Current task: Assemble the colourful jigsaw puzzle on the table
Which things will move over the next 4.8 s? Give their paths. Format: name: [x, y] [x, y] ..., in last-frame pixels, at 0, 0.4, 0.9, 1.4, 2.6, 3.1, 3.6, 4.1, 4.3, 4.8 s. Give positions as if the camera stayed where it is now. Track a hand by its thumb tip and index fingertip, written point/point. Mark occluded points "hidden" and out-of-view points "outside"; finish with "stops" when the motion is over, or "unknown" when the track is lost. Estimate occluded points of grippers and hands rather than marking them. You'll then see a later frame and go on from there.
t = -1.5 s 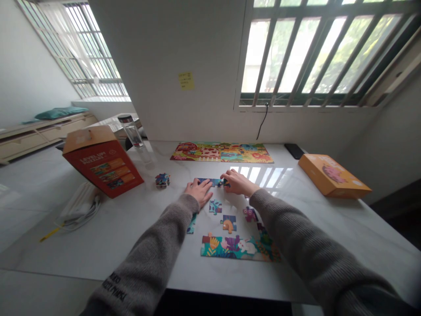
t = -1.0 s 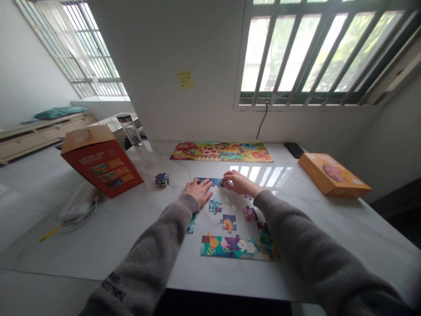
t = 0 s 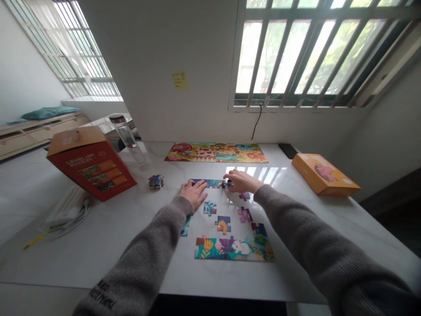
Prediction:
dark blue puzzle corner section: [226, 184] [226, 184] [235, 185] stops
light blue leaf puzzle piece: [210, 208] [210, 208] [210, 208] [210, 208] [210, 208] [210, 208] [207, 213] [196, 225] [195, 228] [194, 229]
left hand: [206, 194]/[207, 185] [206, 194]/[207, 184] [193, 184]/[195, 178] [187, 190]/[190, 184] [195, 200]/[199, 197] [182, 210]/[186, 211] [175, 226]/[182, 225] [175, 229]/[184, 228] [178, 230]/[186, 226] [182, 232]/[188, 229]
right hand: [231, 188]/[224, 179] [229, 188]/[226, 185] [242, 181]/[234, 177] [247, 189]/[241, 187] [232, 204]/[227, 204] [212, 219]/[206, 207] [214, 220]/[214, 209] [203, 217]/[202, 216] [202, 221]/[201, 219] [201, 225]/[199, 223]

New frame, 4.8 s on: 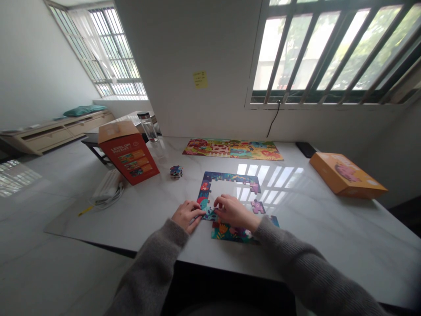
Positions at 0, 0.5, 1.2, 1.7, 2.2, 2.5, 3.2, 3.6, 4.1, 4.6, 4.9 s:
teal puzzle strip with white rabbit: [238, 234] [248, 232] [253, 220] stops
orange and blue puzzle piece: [242, 208] [242, 208] [242, 208] [242, 208] [242, 208] [242, 208] [243, 204] [240, 201] [239, 198] [228, 193] [228, 193]
pink and purple puzzle piece: [257, 207] [257, 207] [257, 207] [257, 207] [258, 208] [259, 209] [256, 206] [255, 204] [255, 204] [242, 197] [241, 197]
left hand: [200, 216]/[205, 214] [203, 221]/[209, 216] [202, 220]/[208, 216] [203, 220]/[209, 216] [203, 220]/[208, 216] [202, 220]/[208, 216] [233, 205]/[241, 207] [240, 208]/[242, 202] [236, 204]/[243, 200] [220, 197]/[223, 198] [213, 207]/[219, 209]
right hand: [217, 211]/[216, 209] [226, 240]/[220, 228] [234, 224]/[227, 214] [229, 222]/[221, 214] [245, 202]/[235, 204] [266, 205]/[255, 208] [273, 212]/[257, 209] [273, 212]/[260, 212] [272, 213]/[257, 210] [251, 209]/[242, 203] [231, 222]/[227, 212]

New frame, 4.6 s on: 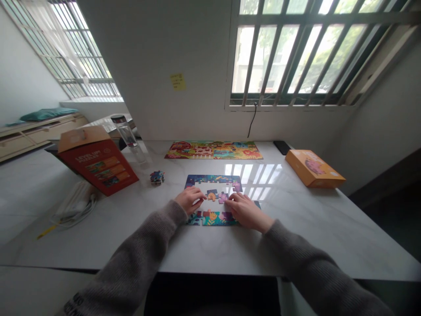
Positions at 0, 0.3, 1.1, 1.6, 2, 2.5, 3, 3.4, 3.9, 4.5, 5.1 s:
left hand: [202, 199]/[206, 200] [195, 211]/[201, 212] [198, 218]/[199, 216] [200, 219]/[200, 216] [199, 219]/[203, 217] [206, 240]/[211, 225] [213, 245]/[217, 225] [201, 231]/[205, 218] [182, 224]/[183, 214] [182, 224]/[183, 215] [182, 196]/[185, 193]
right hand: [232, 208]/[224, 204] [213, 224]/[209, 214] [209, 225]/[204, 214] [206, 225]/[203, 217] [209, 225]/[202, 217] [251, 229]/[243, 221] [261, 224]/[255, 216] [258, 226]/[254, 217] [258, 225]/[254, 216] [259, 223]/[255, 214] [246, 204]/[241, 199]

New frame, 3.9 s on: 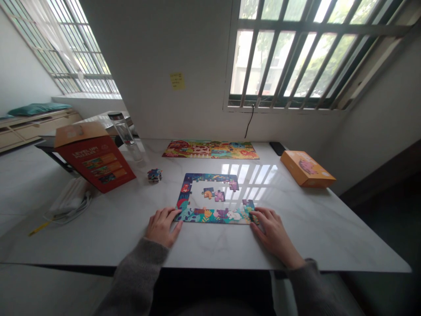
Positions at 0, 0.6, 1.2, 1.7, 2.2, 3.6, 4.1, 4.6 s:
dark blue puzzle corner section: [229, 178] [229, 178] [229, 178] [229, 178] [208, 175] [218, 175] [217, 175] [219, 178]
left hand: [180, 220]/[181, 211] [179, 220]/[181, 212] [180, 193]/[184, 190] [195, 182]/[200, 178] [196, 185]/[200, 179] [196, 185]/[200, 180] [196, 185]/[200, 179] [201, 182]/[202, 178]
right hand: [254, 222]/[250, 214] [255, 220]/[251, 211] [242, 202]/[238, 197] [220, 187]/[216, 186] [206, 181]/[203, 175] [216, 181]/[215, 174] [213, 181]/[211, 174] [224, 181]/[221, 176]

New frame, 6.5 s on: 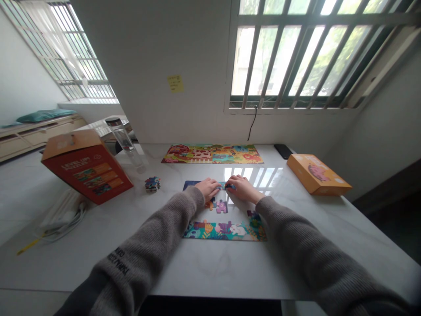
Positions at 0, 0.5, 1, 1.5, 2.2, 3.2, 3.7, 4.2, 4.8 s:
dark blue puzzle corner section: [224, 185] [224, 185] [239, 186] [239, 186] [220, 185] [211, 185] [227, 185] [245, 189] [245, 189]
orange and blue puzzle piece: [210, 204] [210, 204] [208, 200] [206, 186] stops
left hand: [219, 190]/[222, 188] [195, 186]/[199, 185] [197, 192]/[201, 191] [197, 192]/[202, 189] [203, 197]/[207, 189] [203, 197]/[207, 188] [203, 197]/[207, 188] [186, 187]/[188, 181] [186, 188]/[188, 183]
right hand: [228, 189]/[227, 186] [221, 194]/[221, 189] [211, 205]/[204, 193] [208, 190]/[205, 184] [222, 190]/[219, 181] [213, 189]/[211, 185] [239, 185]/[236, 183] [253, 192]/[249, 188] [226, 213]/[220, 203]

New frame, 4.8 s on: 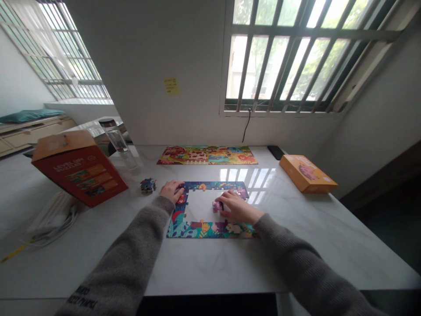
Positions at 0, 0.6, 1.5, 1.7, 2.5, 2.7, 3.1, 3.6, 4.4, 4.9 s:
pink and purple puzzle piece: [218, 206] [235, 198] [261, 189] [264, 191] [231, 204] [231, 204] [231, 204] [231, 204] [231, 204] hidden
purple puzzle edge piece: [243, 194] [243, 194] [243, 194] [243, 194] [242, 192] [242, 192] [243, 191] [247, 203] stops
left hand: [182, 189]/[184, 184] [183, 190]/[184, 186] [182, 190]/[185, 185] [182, 191]/[184, 186] [216, 187]/[224, 186] [230, 190]/[237, 187] [230, 194]/[239, 189] [230, 192]/[239, 188] [233, 191]/[239, 187] [245, 212]/[244, 204]
right hand: [222, 212]/[216, 203] [240, 196]/[234, 192] [265, 188]/[259, 185] [267, 188]/[264, 187] [240, 195]/[246, 187] [241, 195]/[246, 190] [240, 194]/[245, 188] [245, 196]/[248, 198] [250, 202]/[247, 198] [257, 222]/[250, 214]

